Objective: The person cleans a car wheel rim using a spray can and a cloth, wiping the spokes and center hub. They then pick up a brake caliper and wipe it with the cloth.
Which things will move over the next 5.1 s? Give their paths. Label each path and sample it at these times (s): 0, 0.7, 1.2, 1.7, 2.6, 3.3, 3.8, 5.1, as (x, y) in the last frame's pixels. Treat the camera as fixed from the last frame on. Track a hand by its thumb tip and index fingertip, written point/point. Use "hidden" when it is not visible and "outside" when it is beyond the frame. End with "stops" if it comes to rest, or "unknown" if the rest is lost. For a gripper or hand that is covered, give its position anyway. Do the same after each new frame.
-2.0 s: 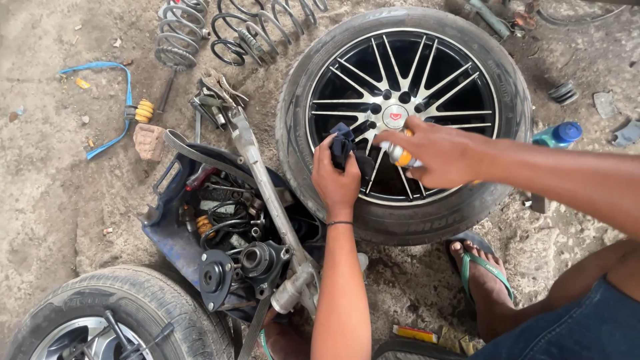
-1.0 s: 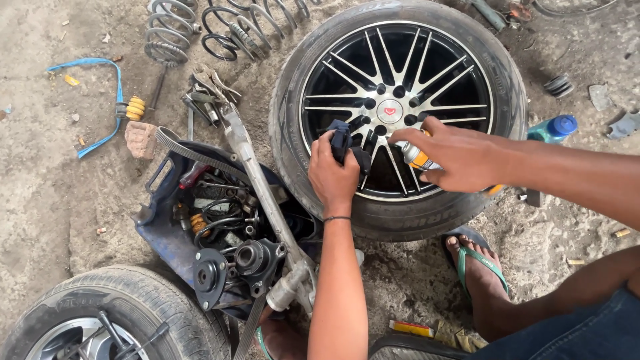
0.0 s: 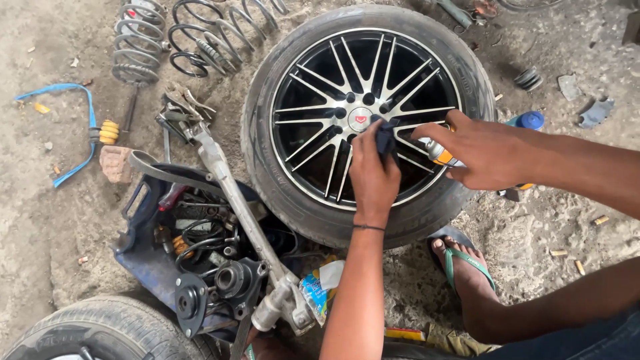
white and orange spray can: (462, 163) (497, 152) (504, 135) (483, 125) (471, 117) (458, 97) (443, 82) (389, 63)
dark navy cloth: (384, 138) (401, 134) (402, 133) (399, 132) (394, 126) stops
left hand: (386, 153)/(382, 123) (404, 154)/(401, 127) (409, 150)/(400, 126) (403, 150)/(398, 125) (396, 141)/(393, 116) stops
right hand: (448, 175)/(417, 137) (468, 158)/(444, 117) (465, 140)/(458, 90) (447, 131)/(436, 80) (436, 120)/(431, 71) (428, 102)/(414, 56) (413, 88)/(406, 34) (370, 69)/(351, 17)

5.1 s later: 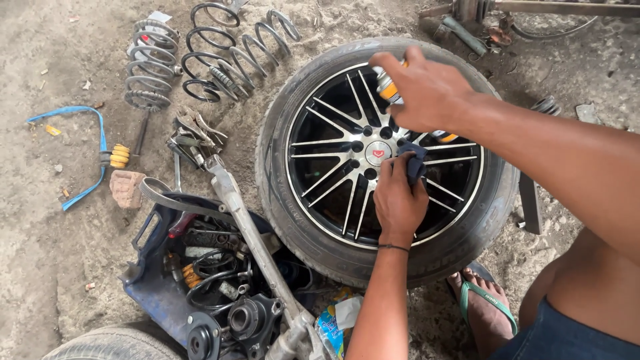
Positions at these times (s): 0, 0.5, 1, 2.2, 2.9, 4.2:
white and orange spray can: (412, 105) (379, 114) (367, 142) (344, 214) (400, 236) (504, 231)
dark navy cloth: (413, 162) (373, 167) (340, 174) (290, 201) (329, 199) (434, 203)
left hand: (416, 181)/(411, 155) (369, 167)/(365, 152) (341, 192)/(323, 167) (283, 199)/(273, 190) (336, 211)/(325, 188) (430, 218)/(441, 193)
right hand: (392, 111)/(374, 59) (364, 125)/(339, 74) (346, 153)/(318, 101) (334, 231)/(291, 192) (399, 250)/(356, 218) (505, 248)/(473, 210)

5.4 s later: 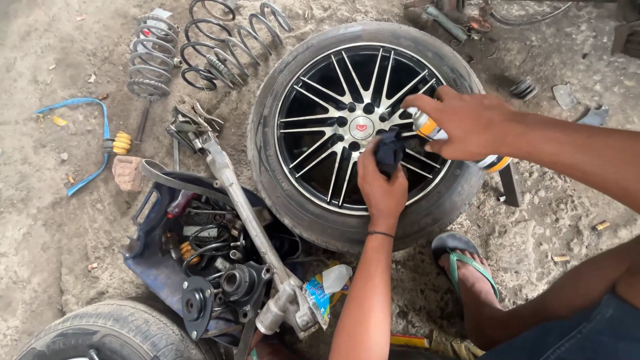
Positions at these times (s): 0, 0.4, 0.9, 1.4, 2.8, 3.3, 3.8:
white and orange spray can: (455, 142) (439, 143) (419, 145) (407, 145) (398, 136) (409, 150) (390, 150)
dark navy cloth: (389, 152) (381, 151) (379, 155) (374, 158) (376, 156) (372, 158) (373, 161)
left hand: (396, 162)/(378, 136) (387, 155)/(361, 136) (390, 157)/(362, 140) (384, 158)/(358, 140) stops
right hand: (425, 148)/(408, 104) (409, 156)/(390, 111) (394, 153)/(370, 109) (392, 158)/(364, 121) (394, 149)/(366, 112) (385, 161)/(358, 117) (386, 159)/(353, 125)

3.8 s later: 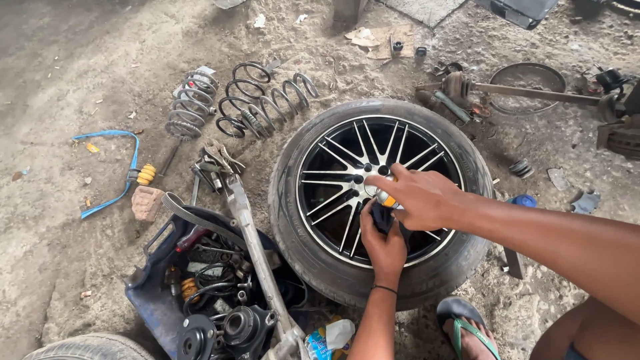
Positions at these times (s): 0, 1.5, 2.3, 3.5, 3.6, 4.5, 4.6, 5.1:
white and orange spray can: (400, 208) (342, 188) (394, 186) (459, 250) (469, 251) (495, 270) (492, 270) (452, 282)
dark navy cloth: (383, 217) (360, 220) (366, 216) (400, 225) (406, 224) (410, 214) (409, 213) (391, 241)
left hand: (390, 215)/(373, 197) (363, 221)/(339, 208) (361, 220)/(346, 206) (400, 227)/(406, 218) (410, 229)/(415, 216) (418, 216)/(415, 200) (416, 215)/(412, 201) (390, 239)/(383, 221)
right hand: (395, 216)/(368, 182) (342, 200)/(314, 168) (372, 192)/(354, 153) (429, 254)/(404, 212) (433, 249)/(414, 203) (445, 256)/(431, 197) (441, 257)/(426, 196) (414, 265)/(425, 209)

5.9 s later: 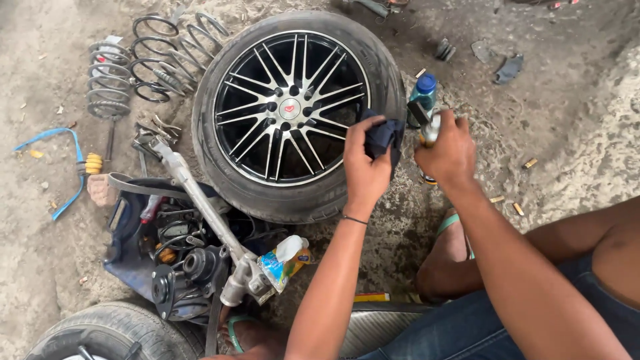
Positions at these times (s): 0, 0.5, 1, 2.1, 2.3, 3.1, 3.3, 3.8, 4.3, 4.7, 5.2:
white and orange spray can: (431, 148) (419, 167) (420, 167) (424, 156) stops
dark navy cloth: (383, 138) (378, 145) (367, 143) (328, 135) (319, 140) (309, 153) (286, 146) (251, 152) (245, 160) (222, 152) (141, 210)
small black rag: hidden hidden hidden (361, 142) (364, 156) (353, 156) (363, 160) stops
left hand: (388, 139)/(382, 117) (379, 146)/(376, 124) (368, 143)/(362, 124) (335, 135)/(322, 121) (315, 137)/(317, 124) (319, 151)/(306, 146) (290, 139)/(295, 144) (265, 153)/(268, 149) (249, 166)/(253, 159) (211, 160)/(212, 151) (148, 209)/(153, 207)
right hand: (418, 147)/(437, 121) (405, 175)/(419, 146) (415, 179)/(418, 158) (345, 149)/(346, 125) (353, 157)/(348, 145) (338, 167)/(338, 138) (299, 179)/(287, 136) (273, 158)/(284, 148) (250, 152)/(266, 144) (221, 154)/(223, 134) (153, 202)/(135, 201)

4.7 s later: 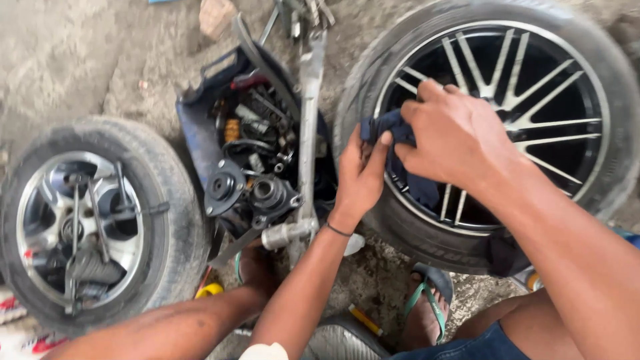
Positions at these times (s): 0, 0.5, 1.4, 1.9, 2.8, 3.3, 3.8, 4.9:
dark navy cloth: (397, 142) (279, 133) (230, 159) (285, 122) outside outside outside (449, 221)
round black metal strut mount: (224, 187) (224, 187) (230, 179) (261, 152) (622, 116) outside outside (434, 147)
left hand: (379, 139)/(384, 126) (286, 138)/(290, 139) (253, 183)/(217, 153) (260, 147)/(259, 110) (612, 33)/outside outside outside (402, 93)/(479, 117)
right hand: (400, 149)/(418, 126) (299, 140)/(279, 117) (242, 165)/(233, 143) (294, 125)/(278, 86) outside unknown

